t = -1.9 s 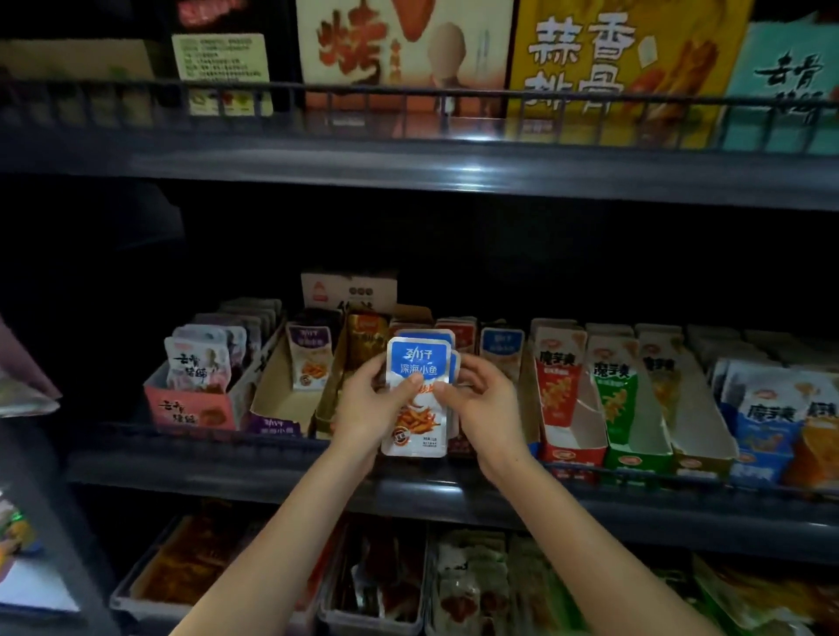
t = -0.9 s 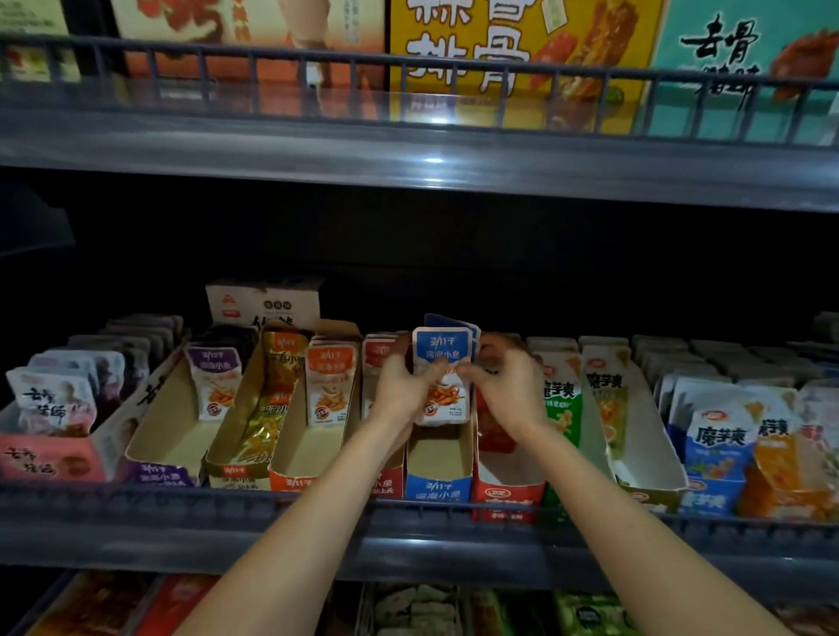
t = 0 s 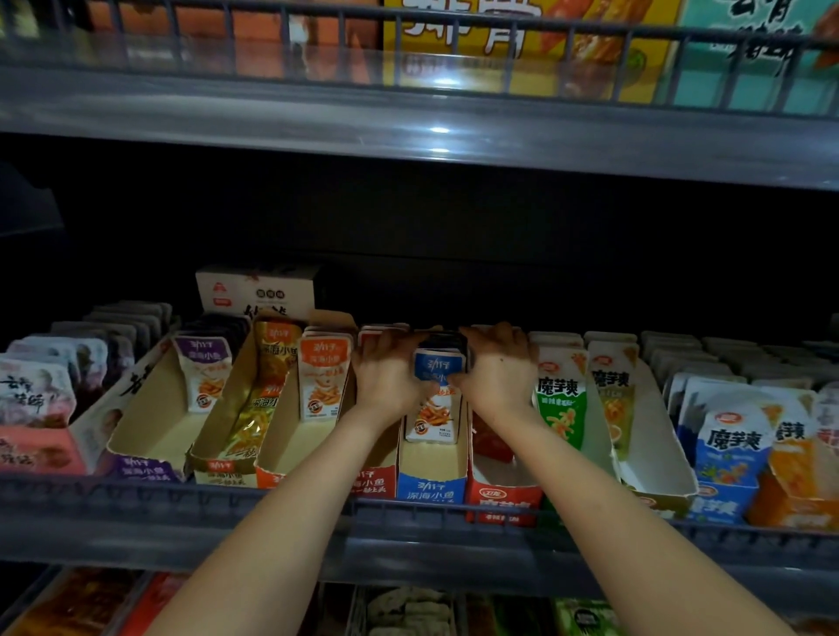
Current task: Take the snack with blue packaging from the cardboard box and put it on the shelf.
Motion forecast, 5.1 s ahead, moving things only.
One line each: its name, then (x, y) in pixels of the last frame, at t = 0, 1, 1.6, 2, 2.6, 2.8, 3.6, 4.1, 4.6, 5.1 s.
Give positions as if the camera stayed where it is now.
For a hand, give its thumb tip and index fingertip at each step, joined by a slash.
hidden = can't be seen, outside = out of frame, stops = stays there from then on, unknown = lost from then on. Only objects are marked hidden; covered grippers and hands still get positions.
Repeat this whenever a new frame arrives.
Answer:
left hand: (436, 378)/(419, 323) (439, 447)/(423, 401) outside outside outside outside outside outside outside outside
right hand: (450, 366)/(462, 329) (521, 494)/(532, 453) outside outside outside outside outside outside outside outside

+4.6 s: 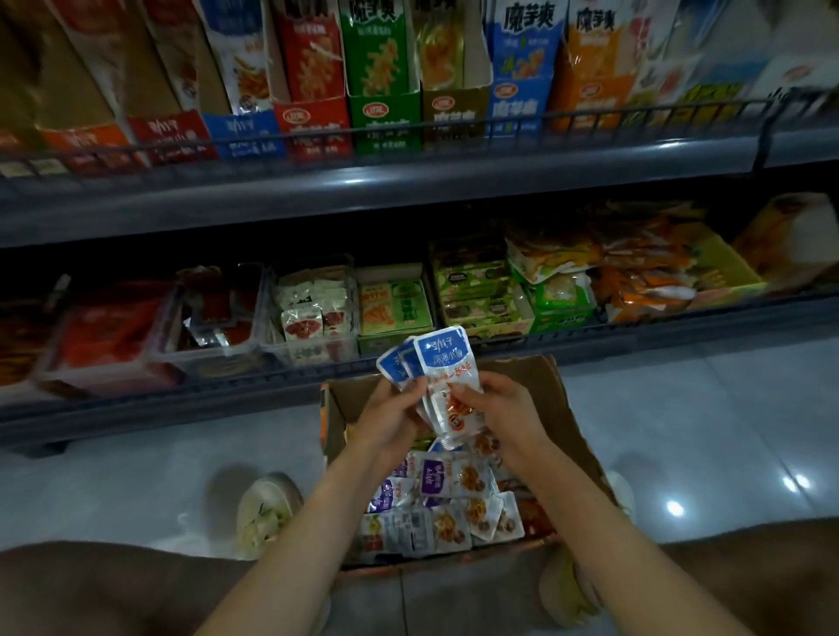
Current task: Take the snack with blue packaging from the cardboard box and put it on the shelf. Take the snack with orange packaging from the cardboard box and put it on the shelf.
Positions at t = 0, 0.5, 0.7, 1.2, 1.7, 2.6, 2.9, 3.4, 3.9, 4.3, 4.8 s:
second bunch of blue snack packets: (443, 383) (434, 335) (395, 297) (274, 107) outside (226, 31) (235, 49) (236, 58) (228, 48) (212, 27) hidden
left hand: (433, 384)/(431, 367) (414, 320)/(420, 309) (399, 287)/(376, 267) (271, 80)/(264, 65) outside (230, 30)/(218, 9) (250, 46)/(208, 4) (244, 55)/outside (231, 35)/(184, 6) (289, 176)/(287, 162) (391, 433)/(394, 425)
right hand: (453, 387)/(453, 382) (452, 335)/(448, 335) (417, 295)/(415, 284) (303, 82)/(303, 58) outside (239, 13)/outside (245, 12)/outside (249, 13)/outside (251, 6)/outside (391, 245)/(397, 212) (509, 463)/(508, 455)

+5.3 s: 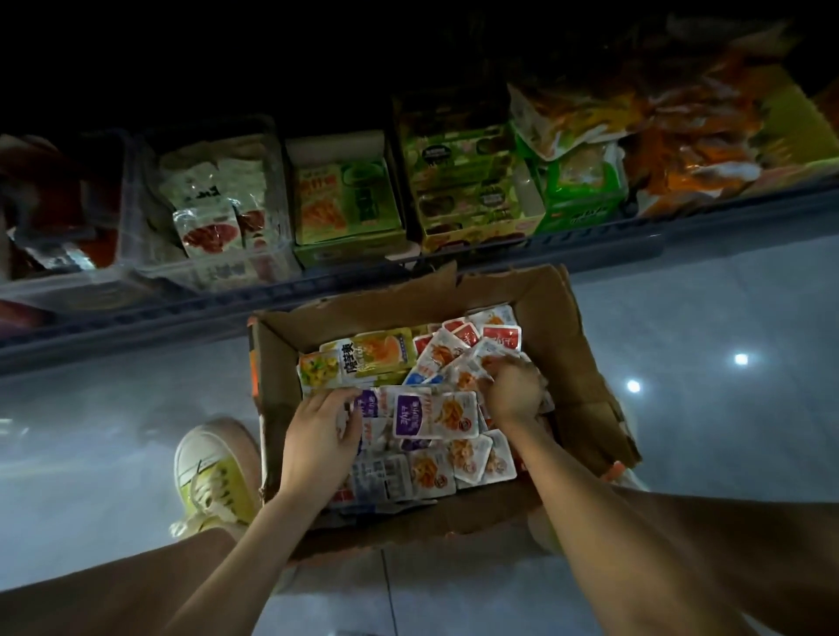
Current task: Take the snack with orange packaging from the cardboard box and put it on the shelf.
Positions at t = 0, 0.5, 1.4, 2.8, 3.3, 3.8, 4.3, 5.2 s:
bunch of orange snack packets: hidden (442, 382) (364, 410) (414, 405) (414, 393) (403, 405) (416, 410) (487, 156)
left hand: (356, 412)/(359, 391) (401, 393)/(385, 384) (357, 386)/(347, 380) (396, 392)/(376, 379) (400, 384)/(371, 373) (388, 393)/(364, 378) (400, 395)/(375, 379) outside
right hand: (486, 364)/(488, 362) (477, 400)/(480, 393) (514, 372)/(513, 367) (455, 420)/(458, 412) (488, 373)/(489, 362) (483, 394)/(485, 369) (522, 344)/(523, 371) outside

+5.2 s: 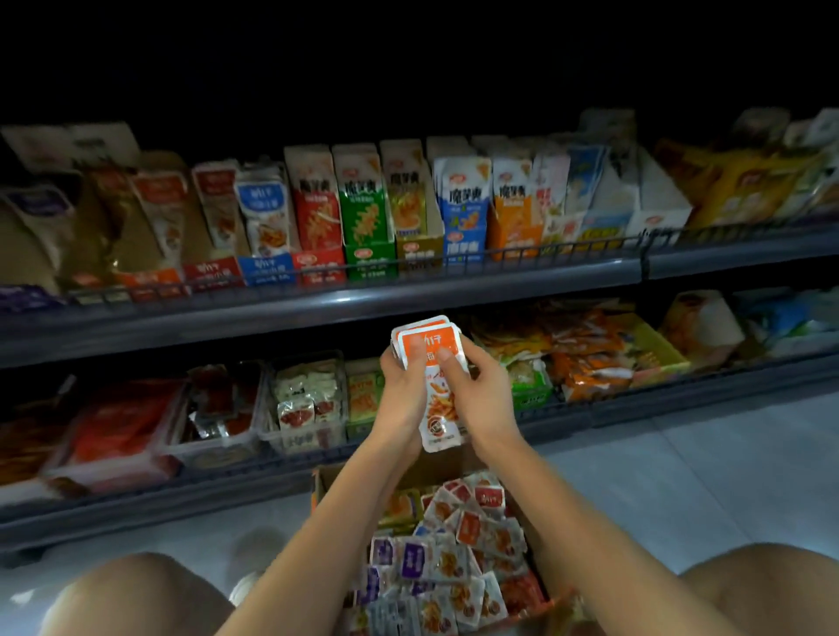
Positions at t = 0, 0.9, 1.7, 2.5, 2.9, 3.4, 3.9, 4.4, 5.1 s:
bunch of orange snack packets: (434, 382) (489, 260) (253, 209) (148, 192) (153, 192) (168, 226) stops
left hand: (421, 339)/(410, 342) (486, 228)/(473, 200) (240, 192)/(223, 177) (138, 176)/(119, 161) (146, 185)/(121, 159) (160, 208)/(141, 198) (161, 211)/(128, 175) (145, 200)/(130, 172) (142, 195)/(143, 191)
right hand: (440, 346)/(435, 336) (503, 226)/(502, 210) (266, 191)/(269, 168) (152, 172)/(158, 153) (163, 175)/(163, 156) (174, 192)/(174, 178) (176, 189)/(183, 184) (179, 187)/(168, 170) (180, 185)/(181, 185)

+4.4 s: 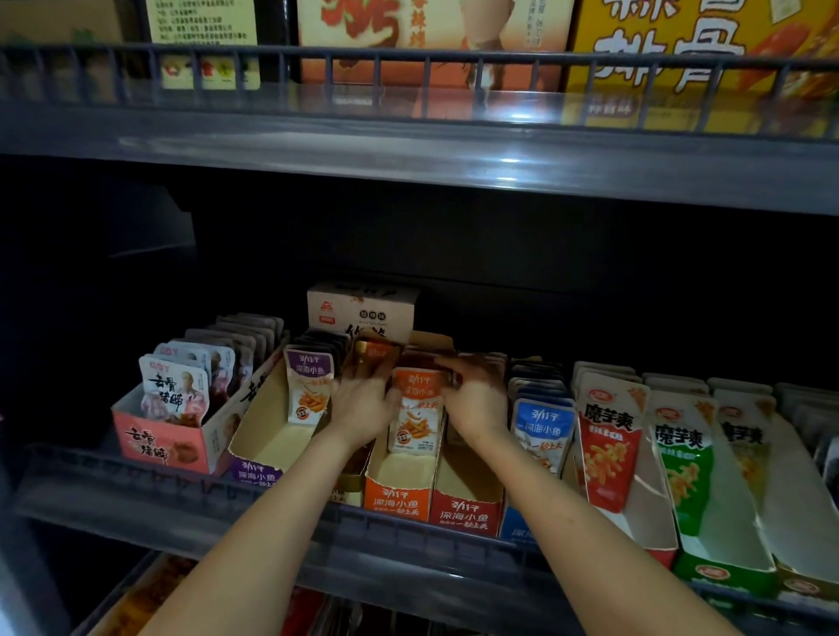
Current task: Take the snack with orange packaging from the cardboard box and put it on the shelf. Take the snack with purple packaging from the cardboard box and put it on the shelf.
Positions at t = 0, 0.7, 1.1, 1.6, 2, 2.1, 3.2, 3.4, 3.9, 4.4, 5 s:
left hand: (401, 380)/(395, 346) (404, 378)/(403, 370) (400, 384)/(402, 386) (414, 385)/(403, 376) (500, 540)/(503, 527) (551, 605)/(551, 590) outside outside outside outside outside
right hand: (440, 375)/(433, 353) (444, 374)/(441, 371) (445, 374)/(439, 368) (467, 412)/(468, 383) outside/(636, 603) outside outside outside outside outside outside

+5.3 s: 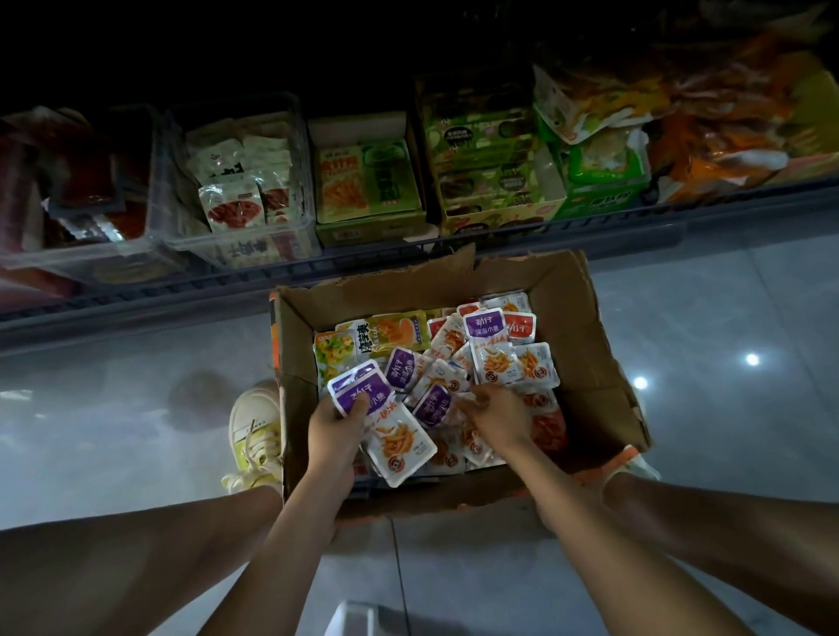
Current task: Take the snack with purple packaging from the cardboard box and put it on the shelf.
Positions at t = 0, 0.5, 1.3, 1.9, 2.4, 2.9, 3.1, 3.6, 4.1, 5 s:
bunch of purple snack packets: (383, 424) (394, 407) (406, 426) (382, 428) (412, 367) (266, 128) hidden hidden hidden hidden
left hand: (368, 395)/(364, 390) (374, 373)/(374, 377) (403, 387)/(389, 385) (370, 404)/(355, 382) (378, 318)/(361, 317) (259, 13)/outside unknown
right hand: (456, 396)/(461, 400) (488, 355)/(491, 355) (416, 412)/(421, 396) (468, 356)/(470, 364) (430, 335)/(437, 323) (310, 15)/outside unknown

